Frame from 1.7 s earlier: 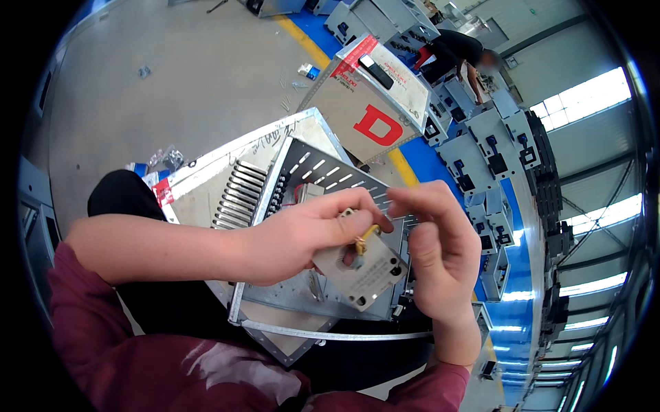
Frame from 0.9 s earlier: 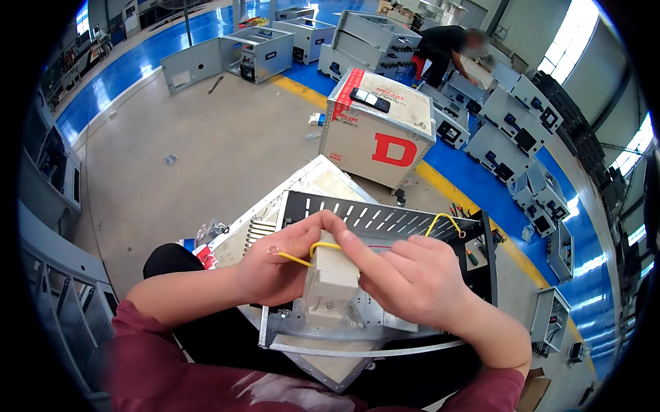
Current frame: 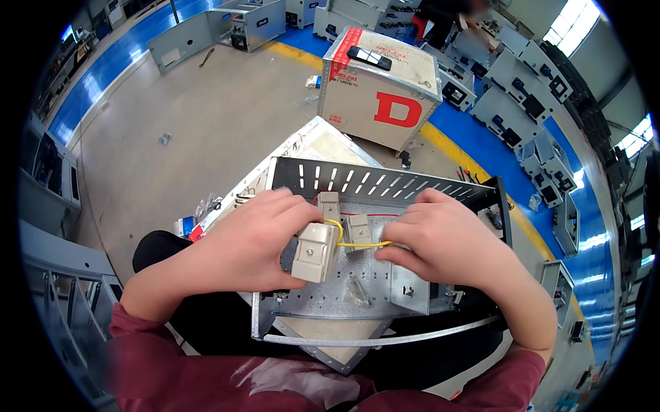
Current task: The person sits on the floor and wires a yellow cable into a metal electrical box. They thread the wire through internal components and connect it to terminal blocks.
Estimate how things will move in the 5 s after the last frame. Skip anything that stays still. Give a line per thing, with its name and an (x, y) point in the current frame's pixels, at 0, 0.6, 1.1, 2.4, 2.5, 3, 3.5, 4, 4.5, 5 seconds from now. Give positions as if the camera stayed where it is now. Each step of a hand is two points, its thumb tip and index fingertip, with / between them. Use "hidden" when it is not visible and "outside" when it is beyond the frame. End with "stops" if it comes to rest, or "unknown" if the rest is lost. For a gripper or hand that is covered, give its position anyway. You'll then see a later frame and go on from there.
beige current transformer: (315, 251) (332, 254) (324, 268) hidden hidden hidden hidden hidden (324, 246) (324, 246)
yellow wire: (359, 245) (346, 253) (340, 264) (394, 234) (393, 238) (393, 240) (395, 229) (404, 219) (416, 196) (358, 236)
left hand: (302, 276)/(324, 221) (301, 271)/(317, 232) (293, 280)/(306, 243) (209, 145)/(202, 179) (212, 146)/(204, 180) (226, 164)/(213, 196) (234, 200)/(219, 222) (258, 238)/(261, 226) (280, 258)/(288, 229) (287, 216)/(286, 212)
right hand: (378, 256)/(391, 245) (389, 253)/(403, 248) (388, 258)/(389, 254) (315, 265)/(316, 252) (314, 266)/(315, 257) (306, 258)/(309, 255) (308, 255)/(311, 254) (309, 245)/(317, 247) (312, 238)/(314, 238) (302, 239)/(298, 230)

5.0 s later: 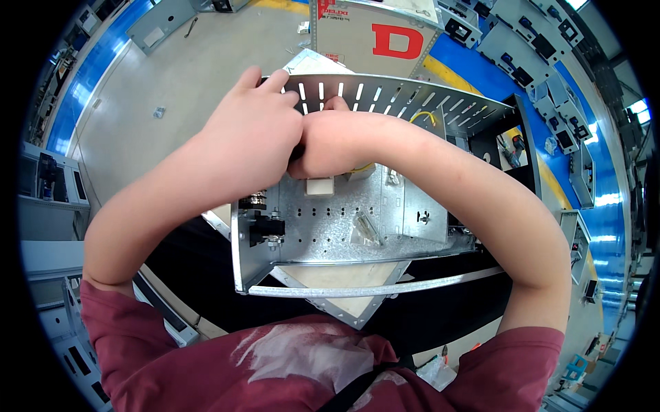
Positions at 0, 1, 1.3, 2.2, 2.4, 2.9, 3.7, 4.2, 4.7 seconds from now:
yellow wire: (363, 169) (374, 167) (376, 173) (385, 163) (384, 167) (378, 171) (367, 187) (368, 183) (363, 179)
metal electrical box: (371, 196) (390, 196) (390, 198) (389, 197) (391, 197) (389, 198) (379, 191) stops
left hand: (274, 148)/(274, 145) (275, 167)/(270, 160) (274, 171)/(268, 166) (286, 165)/(282, 157) (284, 162)/(278, 156) (278, 161)/(274, 157) (269, 174)/(265, 163) (270, 166)/(290, 156) (266, 166)/(296, 154)
right hand: (296, 174)/(293, 166) (440, 121)/(430, 126) (428, 120)/(415, 127) (434, 112)/(433, 117) (430, 130)/(428, 131) (428, 145)/(424, 140) (432, 146)/(427, 145) (429, 144)/(424, 140) (423, 136)/(419, 134)

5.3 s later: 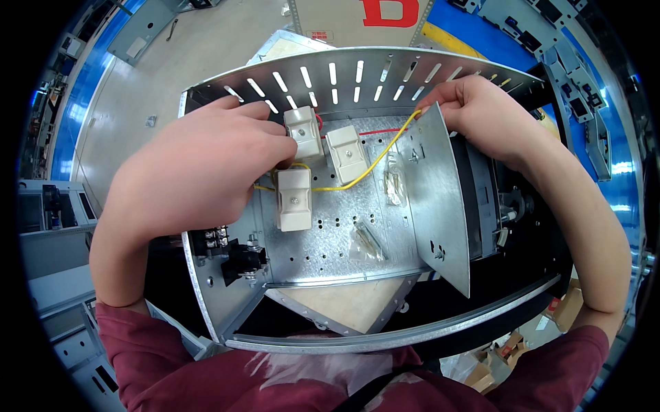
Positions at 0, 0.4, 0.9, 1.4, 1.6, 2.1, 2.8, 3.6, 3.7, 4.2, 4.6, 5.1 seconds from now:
yellow wire: (361, 178) (366, 180) (373, 177) (376, 180) stops
left hand: (237, 178)/(268, 168) (233, 181)/(251, 175) (239, 183)/(256, 173) (242, 192)/(267, 175) (243, 193)/(260, 177) (241, 197)/(260, 182) (243, 189)/(254, 174) (236, 193)/(251, 178) stops
right hand: (429, 120)/(422, 116) (435, 130)/(423, 115) (435, 131)/(424, 117) (436, 135)/(428, 123) (435, 135)/(427, 125) (441, 140)/(432, 128) (439, 135)/(431, 123) stops

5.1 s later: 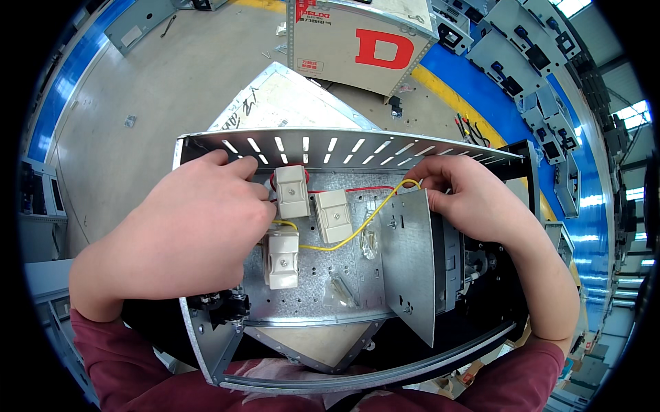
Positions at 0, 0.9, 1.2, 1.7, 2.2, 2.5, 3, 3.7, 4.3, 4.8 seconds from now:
yellow wire: (351, 238) (353, 240) (353, 240) (352, 235) (358, 223) (355, 226) (350, 231) stops
left hand: (223, 240)/(237, 226) (227, 242)/(228, 233) (227, 243)/(229, 233) (256, 250)/(242, 234) (310, 239)/(300, 195) (301, 243)/(298, 199) (263, 251)/(249, 235) (224, 265)/(233, 245) (236, 238)/(234, 233) (222, 220)/(227, 210)
right hand: (418, 198)/(411, 182) (419, 200)/(410, 184) (418, 198)/(409, 184) (411, 197)/(405, 185) (408, 194)/(403, 178) (413, 193)/(403, 180) (407, 193)/(402, 181) (411, 192)/(404, 178) (420, 193)/(410, 180) (424, 181)/(417, 164)

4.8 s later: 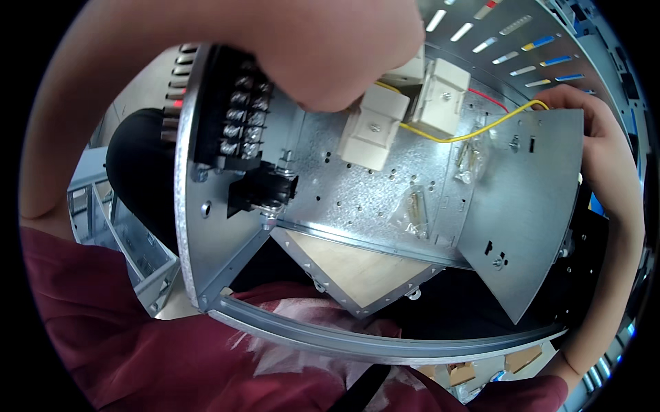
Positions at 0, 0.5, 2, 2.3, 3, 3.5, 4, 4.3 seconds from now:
left hand: (294, 62)/(303, 56) (279, 72)/(274, 66) (287, 73)/(296, 73) (284, 72)/(286, 74) (289, 72)/(289, 81) (293, 71)/(285, 71) (293, 74)/(288, 73) (281, 77)/(287, 70)
right hand: (543, 121)/(535, 101) (545, 126)/(536, 108) (538, 134)/(529, 114) (540, 131)/(528, 110) (538, 132)/(527, 114) (537, 132)/(528, 115) stops

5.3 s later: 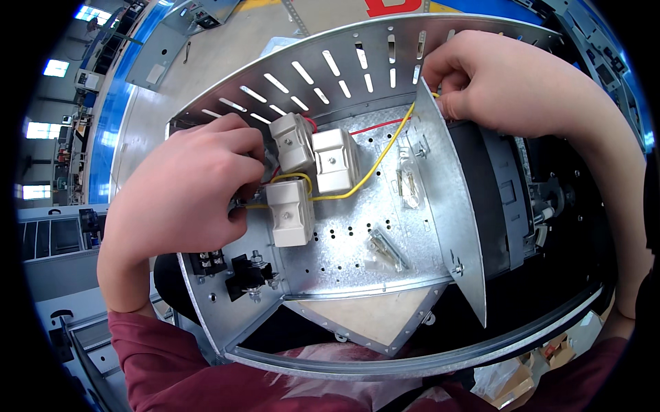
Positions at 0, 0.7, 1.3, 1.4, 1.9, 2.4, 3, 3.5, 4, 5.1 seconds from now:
yellow wire: (358, 186) (356, 186) (361, 185) (363, 183) (379, 175) (388, 159) (374, 167) (362, 174) (346, 173) (300, 166)
left hand: (228, 209)/(232, 195) (226, 211)/(225, 205) (227, 198)/(242, 189) (225, 197)/(245, 188) (238, 192)/(257, 182) (253, 188)/(271, 183) (262, 191)/(276, 183) (249, 212)/(260, 200) (243, 221)/(247, 209) (211, 167)/(208, 147)
right hand: (445, 104)/(437, 99) (444, 108)/(436, 98) (453, 105)/(439, 97) (452, 108)/(440, 101) (459, 113)/(437, 100) (460, 110)/(448, 95) (506, 80)/(491, 67) (522, 119)/(516, 96) (525, 128)/(519, 104) (521, 135)/(520, 113)

